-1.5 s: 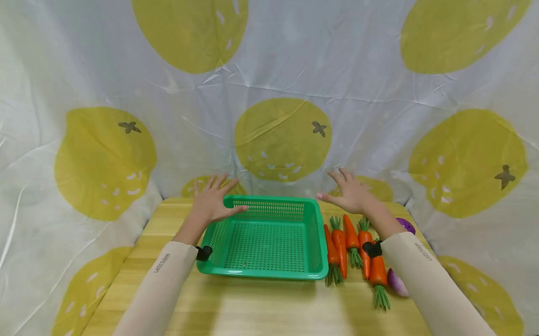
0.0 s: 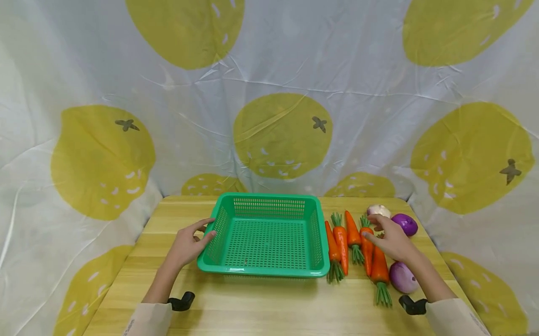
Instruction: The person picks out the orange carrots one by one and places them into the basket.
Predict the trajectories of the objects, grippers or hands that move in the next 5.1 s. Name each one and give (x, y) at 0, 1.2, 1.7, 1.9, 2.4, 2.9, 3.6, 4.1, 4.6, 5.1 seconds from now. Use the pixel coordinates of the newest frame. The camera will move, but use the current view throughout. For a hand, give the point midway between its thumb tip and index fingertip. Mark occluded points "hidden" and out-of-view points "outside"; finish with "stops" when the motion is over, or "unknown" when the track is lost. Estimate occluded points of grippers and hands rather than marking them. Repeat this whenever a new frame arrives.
orange carrot with green top: (405, 259) (405, 259) (405, 259) (410, 260) (412, 258) (401, 248) (371, 241) (343, 232) (312, 225) (283, 229)
right hand: (361, 226) (394, 249) (392, 250) (391, 250) (392, 247) (382, 236) (361, 224) (335, 215) (305, 207) (277, 211)

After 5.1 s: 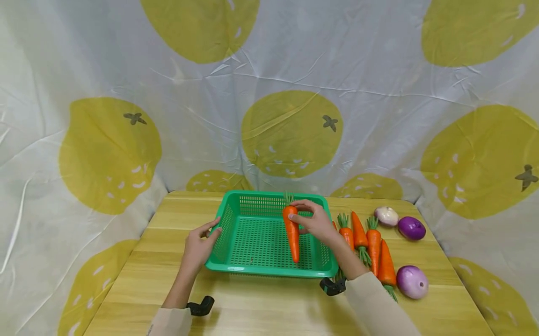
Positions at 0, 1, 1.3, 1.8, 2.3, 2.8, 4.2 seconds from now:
orange carrot with green top: (292, 230) (250, 230) (246, 235) (243, 236) stops
right hand: (284, 211) (242, 215) (239, 220) (235, 223) (237, 222) (247, 218) (323, 214)

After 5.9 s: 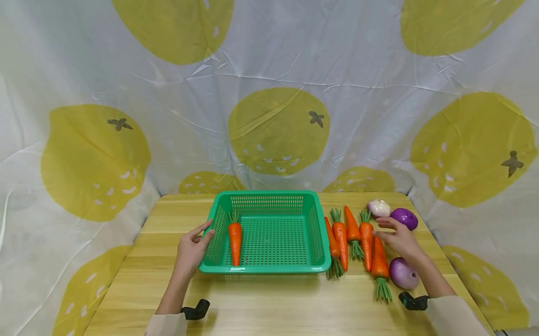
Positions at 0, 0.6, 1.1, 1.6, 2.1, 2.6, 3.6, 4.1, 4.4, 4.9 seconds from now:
orange carrot with green top: (366, 242) (366, 242) (365, 241) (369, 244) (367, 239) (361, 230) (305, 224) (279, 224) (267, 227) (255, 230)
right hand: (370, 226) (362, 225) (358, 227) (360, 230) (359, 223) (354, 213) (298, 205) (272, 206) (258, 209) (246, 214)

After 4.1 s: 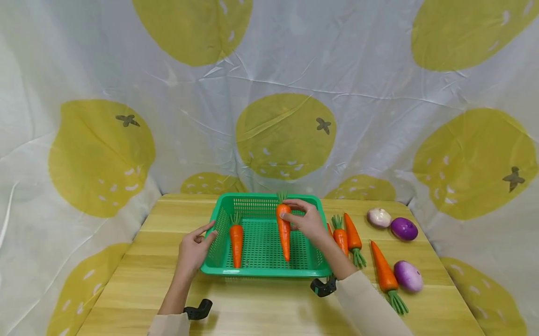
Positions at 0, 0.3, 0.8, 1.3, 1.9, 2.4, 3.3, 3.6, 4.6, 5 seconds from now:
orange carrot with green top: (284, 228) (271, 229) (258, 232) (252, 238) stops
right hand: (276, 209) (261, 212) (249, 216) (244, 222) (242, 230) (242, 229) (254, 227) (267, 221) (341, 225) (365, 240)

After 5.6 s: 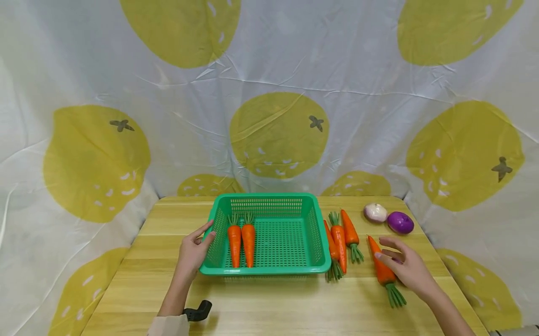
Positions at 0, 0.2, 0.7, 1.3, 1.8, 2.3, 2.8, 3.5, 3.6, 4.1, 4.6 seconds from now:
orange carrot with green top: (382, 263) (382, 263) (382, 263) (373, 263) (371, 263) (373, 257) (362, 241) (327, 223) (321, 222) (299, 219) (281, 223)
right hand: (373, 246) (373, 250) (374, 255) (367, 268) (362, 269) (365, 264) (354, 246) (321, 228) (315, 228) (291, 224) (271, 227)

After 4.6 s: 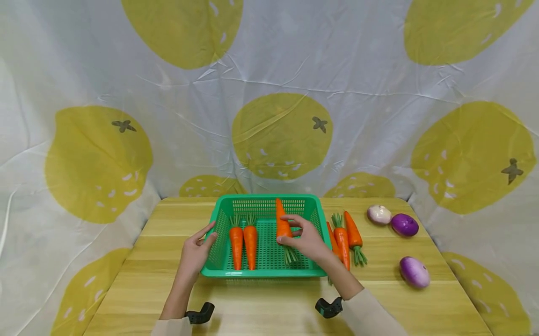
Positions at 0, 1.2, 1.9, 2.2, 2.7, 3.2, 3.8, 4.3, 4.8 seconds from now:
orange carrot with green top: (283, 225) (265, 236) stops
right hand: (273, 229) (254, 240) (255, 244) (255, 244) (260, 240) (272, 235) (314, 221) (343, 220) (350, 221)

